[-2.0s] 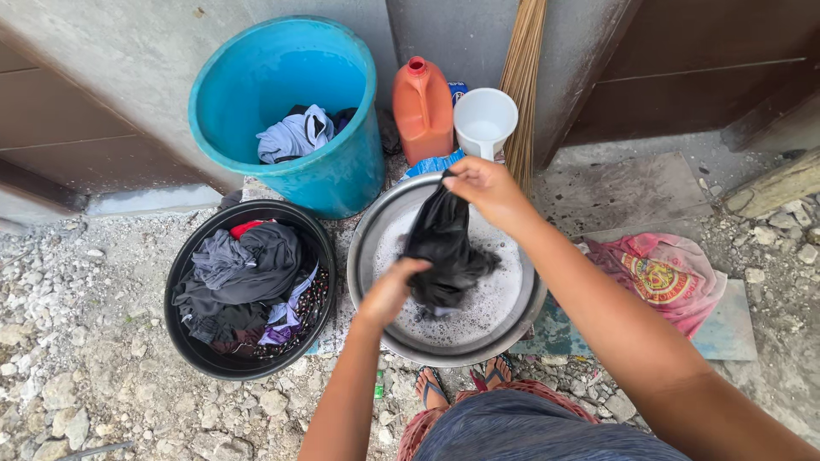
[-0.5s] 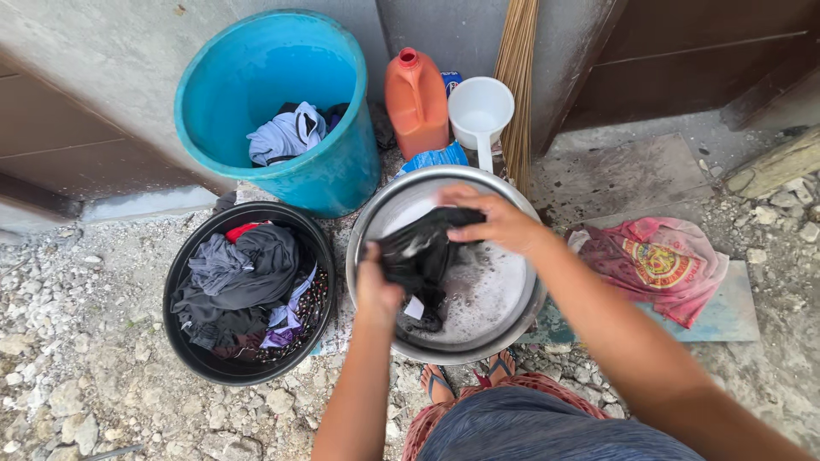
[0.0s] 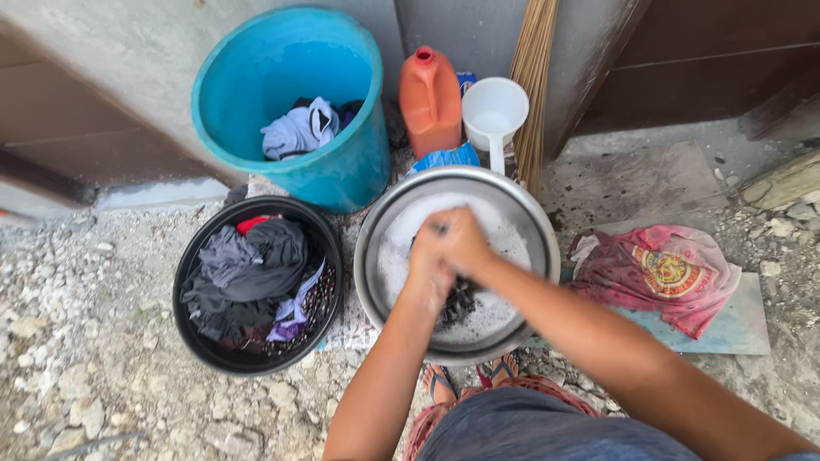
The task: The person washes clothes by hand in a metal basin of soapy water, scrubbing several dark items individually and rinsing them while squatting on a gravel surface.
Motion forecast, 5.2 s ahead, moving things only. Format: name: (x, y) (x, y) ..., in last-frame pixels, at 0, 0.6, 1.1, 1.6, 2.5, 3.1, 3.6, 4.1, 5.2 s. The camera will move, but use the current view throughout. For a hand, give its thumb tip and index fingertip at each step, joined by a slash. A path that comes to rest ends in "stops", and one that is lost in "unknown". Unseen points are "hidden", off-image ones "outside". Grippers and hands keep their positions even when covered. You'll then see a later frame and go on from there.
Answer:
wet black garment: (455, 292) (453, 263) (431, 251) (421, 255) (454, 263) (415, 243) (457, 290) (460, 273) (452, 271)
left hand: (451, 227)/(449, 215) (448, 229)/(463, 234) (331, 232)/(374, 223) (417, 233)/(431, 232) (453, 241)/(450, 234) (331, 188)/(343, 190) (427, 217)/(444, 216) (448, 216)/(465, 222) (414, 225)/(429, 221)
right hand: (425, 236)/(426, 230) (452, 199)/(455, 196) (474, 200)/(491, 167) (407, 261)/(411, 245) (439, 200)/(441, 223) (452, 252)/(450, 218) (411, 217)/(416, 217) (447, 196)/(447, 197) (430, 233)/(421, 210)

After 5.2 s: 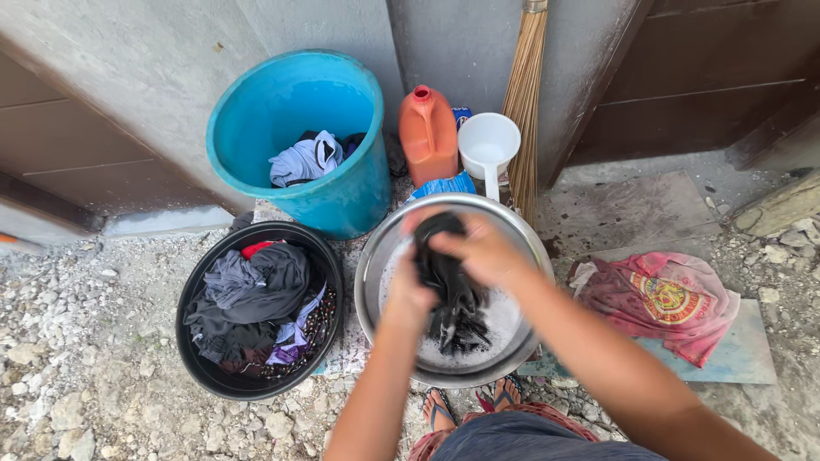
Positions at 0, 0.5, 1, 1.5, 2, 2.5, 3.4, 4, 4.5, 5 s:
wet black garment: (451, 284) (462, 323) (458, 322) (453, 282) (434, 268) (434, 260) (449, 292) (420, 273) (454, 271) (462, 281)
left hand: (415, 241)/(429, 238) (424, 240)/(441, 235) (432, 235)/(451, 234) (452, 258)/(450, 260) (393, 213)/(396, 225) (411, 237)/(434, 231) (453, 253)/(438, 262) (375, 210)/(383, 214) (433, 243)/(448, 237) (457, 257)/(466, 258)
right hand: (430, 245)/(422, 224) (417, 275)/(416, 267) (425, 258)/(428, 256) (455, 217)/(441, 222) (459, 275)/(464, 234) (396, 272)/(398, 265) (450, 228)/(443, 237) (456, 291)/(458, 270) (420, 256)/(421, 242) (447, 202)/(456, 214)

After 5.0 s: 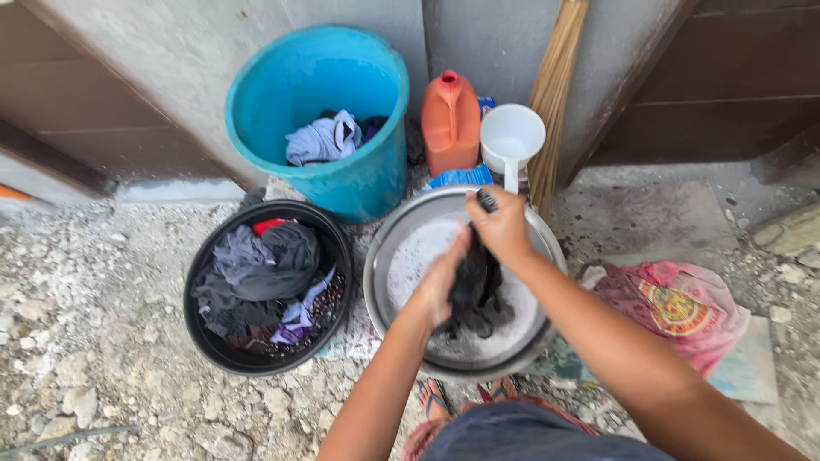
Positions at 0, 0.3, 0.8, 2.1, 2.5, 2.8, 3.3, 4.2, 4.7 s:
wet black garment: (475, 275) (459, 273) (437, 274) (421, 250) (438, 257) (461, 306) (463, 249) (462, 258) (469, 263)
left hand: (472, 250)/(480, 252) (462, 254)/(469, 257) (399, 240)/(415, 236) (363, 208)/(389, 206) (420, 246)/(435, 239) (439, 239)/(453, 239) (374, 245)/(395, 248) (437, 240)/(458, 237) (430, 244)/(446, 243)
right hand: (466, 193)/(474, 206) (446, 225)/(448, 211) (412, 256)/(411, 240) (459, 269)/(462, 260) (393, 278)/(407, 287) (422, 251)/(428, 247) (570, 150)/(566, 169) (414, 278)/(429, 275) (430, 257)/(438, 254)

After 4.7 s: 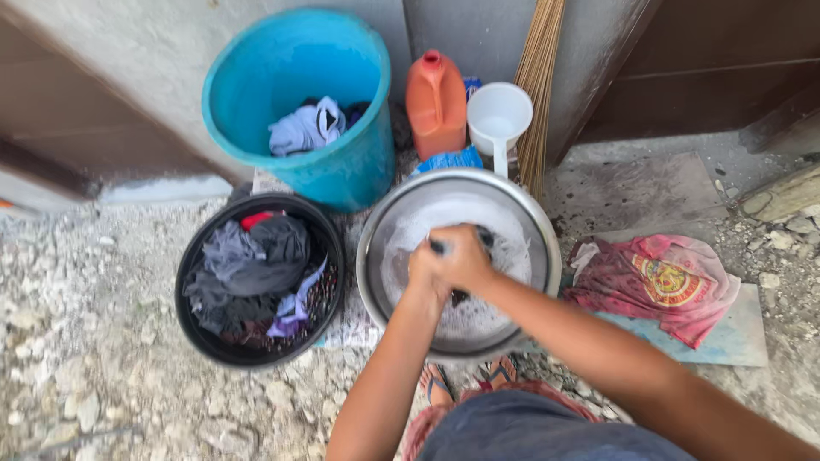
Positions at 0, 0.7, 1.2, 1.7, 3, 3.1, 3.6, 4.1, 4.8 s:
wet black garment: (464, 256) (482, 245) (449, 249) (465, 289) (453, 247) (449, 267) (457, 296) (461, 273) (445, 258)
left hand: (425, 238)/(441, 237) (454, 291)/(425, 281) (381, 221)/(408, 222) (438, 224)/(453, 223) (403, 227)/(420, 222) (434, 224)/(452, 225) (445, 217)/(461, 219) (468, 249)/(466, 239) (371, 222)/(382, 217)
right hand: (424, 251)/(432, 247) (512, 154)/(508, 156) (473, 217)/(459, 202) (434, 235)/(438, 234) (469, 219)/(456, 198) (425, 236)/(421, 227) (427, 238)/(428, 236) (473, 185)/(465, 196) (482, 224)/(466, 207)

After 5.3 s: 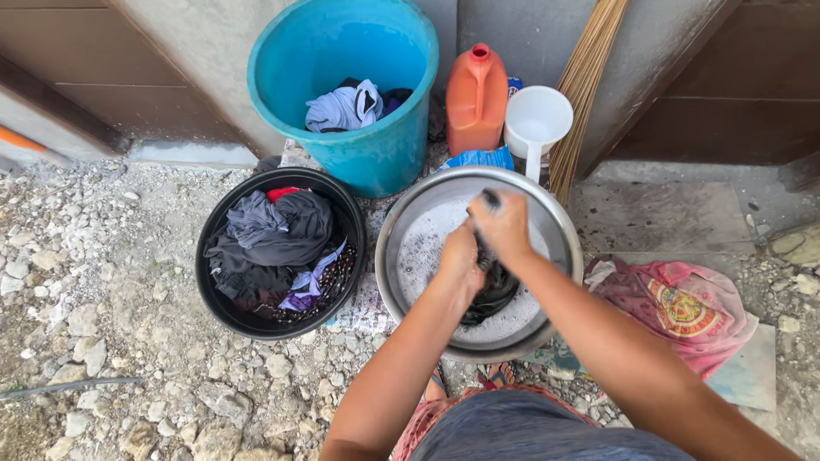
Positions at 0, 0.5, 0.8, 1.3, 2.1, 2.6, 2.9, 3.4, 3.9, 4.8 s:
wet black garment: (491, 279) (479, 260) (501, 228) (446, 245) (477, 278) (471, 245) (480, 224) (448, 246) (484, 273) (457, 249)
left hand: (473, 219)/(488, 219) (461, 186)/(467, 187) (468, 283)/(452, 280) (370, 186)/(381, 176) (453, 215)/(469, 222) (473, 267)/(460, 258) (444, 206)/(448, 209) (454, 209)/(470, 206) (465, 200)/(480, 200) (446, 213)/(463, 212)
right hand: (473, 199)/(476, 209) (477, 194)/(463, 200) (590, 109)/(562, 122) (483, 234)/(480, 218) (448, 210)/(451, 195) (480, 169)/(473, 182) (490, 196)/(523, 132) (430, 223)/(439, 224) (467, 196)/(470, 191) (440, 220)/(432, 219)

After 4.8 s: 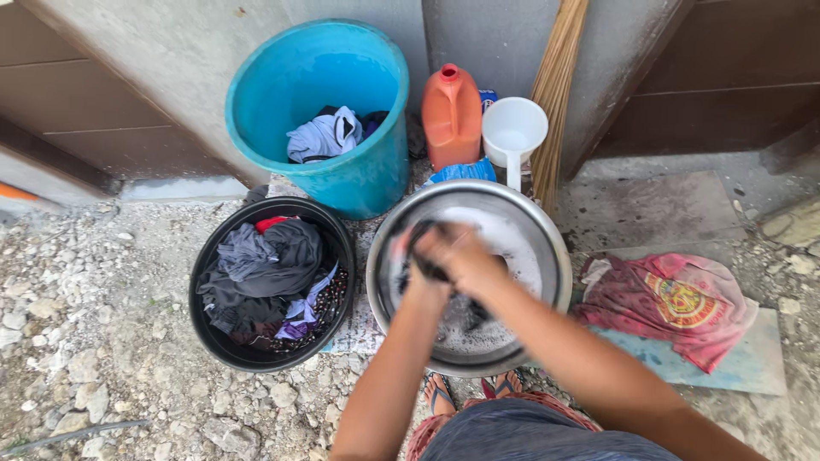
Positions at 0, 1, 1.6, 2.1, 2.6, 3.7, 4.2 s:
wet black garment: (442, 262) (446, 263) (442, 267) (449, 261) (462, 266) (424, 254) (461, 268)
left hand: (430, 227)/(447, 225) (368, 221)/(430, 213) (439, 243)/(444, 239) (441, 233)/(454, 228) (459, 237)/(466, 240) (321, 221)/(373, 206) (443, 236)/(466, 233)
right hand: (419, 237)/(413, 237) (450, 230)/(452, 205) (432, 254)/(436, 250) (429, 248)/(446, 251) (467, 211)/(472, 212) (475, 286)/(478, 268) (433, 228)/(435, 229)

